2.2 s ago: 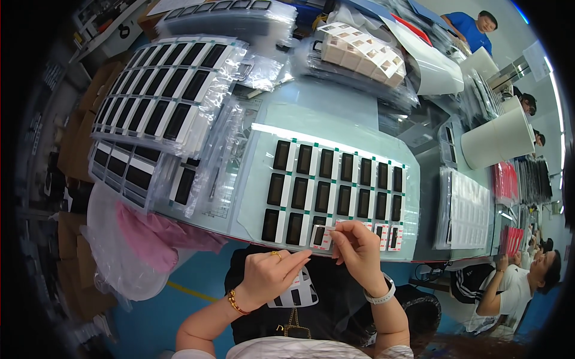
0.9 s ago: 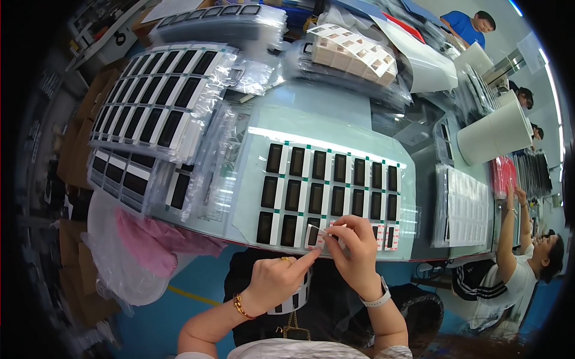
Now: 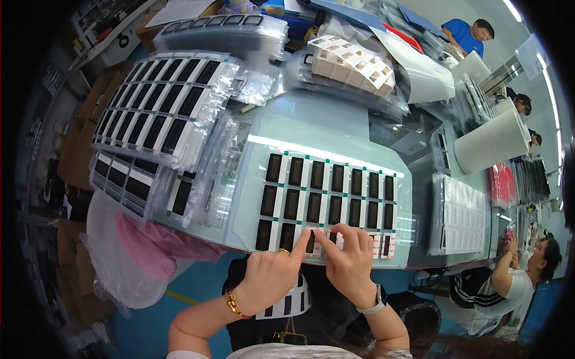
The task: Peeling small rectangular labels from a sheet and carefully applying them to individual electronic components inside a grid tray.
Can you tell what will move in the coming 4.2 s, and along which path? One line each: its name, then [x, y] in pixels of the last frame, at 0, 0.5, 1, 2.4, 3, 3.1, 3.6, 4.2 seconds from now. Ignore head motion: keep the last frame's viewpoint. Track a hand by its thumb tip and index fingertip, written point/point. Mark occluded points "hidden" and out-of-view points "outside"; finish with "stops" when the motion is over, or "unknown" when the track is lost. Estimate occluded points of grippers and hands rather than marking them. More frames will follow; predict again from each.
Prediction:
white and red rectangular label: hidden hidden [301, 299] [296, 242] [294, 242] stops
white label backing sheet: [287, 300] [287, 300] [305, 313] [267, 285] stops
left hand: [296, 259]/[306, 230] [303, 276]/[309, 250] [294, 295]/[294, 292] [276, 268]/[280, 259] [273, 268]/[284, 255] [275, 269]/[287, 257] [277, 267]/[291, 255] [271, 264]/[284, 246]
right hand: [334, 246]/[321, 229] [325, 280]/[311, 265] [305, 289]/[303, 295] [308, 236]/[308, 234] [308, 237]/[305, 236] [307, 238]/[306, 235] [307, 239]/[309, 233] [305, 235]/[310, 229]

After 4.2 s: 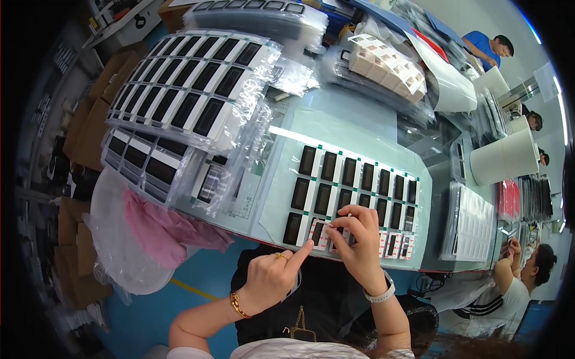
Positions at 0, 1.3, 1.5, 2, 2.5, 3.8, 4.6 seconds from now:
left hand: [292, 258]/[309, 240] [292, 262]/[308, 241] [295, 259]/[306, 243] [292, 249]/[310, 219] [286, 267]/[304, 237] [299, 246]/[311, 221] [299, 251]/[309, 227]
right hand: [329, 231]/[335, 225] [320, 241]/[317, 221] [330, 233]/[327, 213] [337, 238]/[335, 221] [328, 260]/[322, 242] [324, 218]/[324, 212] [326, 227]/[327, 221]

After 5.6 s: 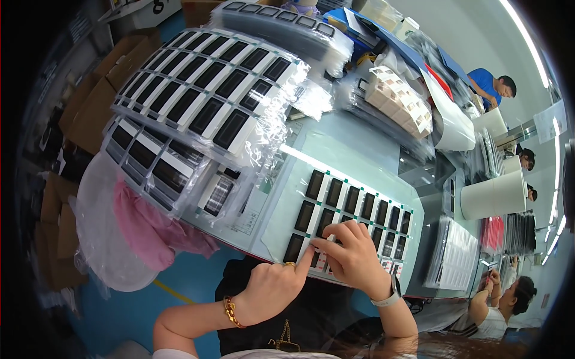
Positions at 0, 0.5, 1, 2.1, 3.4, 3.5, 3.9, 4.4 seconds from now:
right hand: [330, 252]/[316, 242] [338, 251]/[319, 239] [335, 253]/[315, 245] [333, 243]/[326, 236] [321, 242]/[324, 238] stops

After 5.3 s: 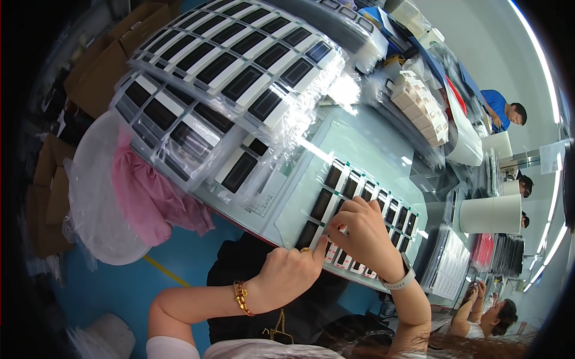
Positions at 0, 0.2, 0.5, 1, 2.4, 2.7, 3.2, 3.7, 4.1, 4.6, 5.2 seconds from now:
left hand: [306, 261]/[319, 236] [306, 260]/[319, 235] [304, 260]/[320, 233] [305, 261]/[319, 236] [306, 261]/[321, 233] [307, 264]/[321, 235] [307, 262]/[321, 235] [301, 262]/[317, 237] [300, 261]/[317, 235] [299, 262]/[316, 236] [295, 269]/[313, 248]
right hand: [332, 232]/[334, 229] [333, 231]/[335, 229] [331, 234]/[334, 231] [334, 235]/[336, 230] [331, 237]/[334, 232] [334, 235]/[333, 230] [332, 235]/[333, 230] [330, 306]/[333, 298] [345, 254]/[332, 233] [346, 251]/[329, 232] [335, 245]/[337, 238]

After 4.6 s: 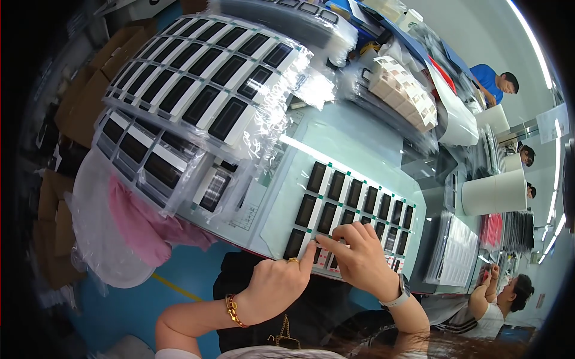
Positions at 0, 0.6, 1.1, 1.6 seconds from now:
left hand: [294, 269]/[308, 242] [290, 276]/[306, 253] [290, 273]/[306, 251] [294, 269]/[309, 244]
right hand: [340, 254]/[319, 237] [328, 248]/[329, 242] [322, 255]/[324, 244] [319, 240]/[322, 236]

